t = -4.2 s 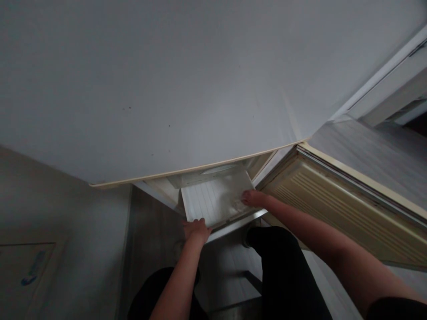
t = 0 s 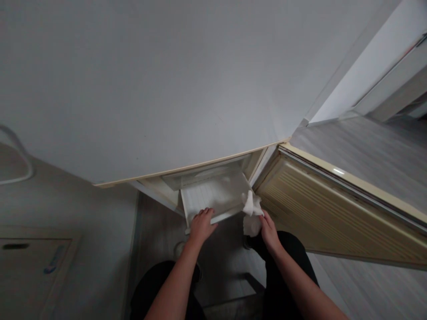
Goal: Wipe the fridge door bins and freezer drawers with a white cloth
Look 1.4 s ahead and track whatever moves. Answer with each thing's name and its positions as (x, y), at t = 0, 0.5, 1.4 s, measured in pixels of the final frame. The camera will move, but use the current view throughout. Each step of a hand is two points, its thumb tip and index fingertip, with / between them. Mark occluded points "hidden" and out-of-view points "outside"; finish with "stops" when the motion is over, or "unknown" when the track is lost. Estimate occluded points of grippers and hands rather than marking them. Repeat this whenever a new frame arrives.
white cloth: (252, 214) (230, 216) (227, 205)
white plastic freezer drawer: (216, 199) (213, 187) (209, 183)
left hand: (215, 223)/(214, 214) (209, 203)/(209, 205) (229, 206)/(225, 200)
right hand: (260, 216)/(254, 211) (238, 213)/(233, 213) (231, 209)/(225, 208)

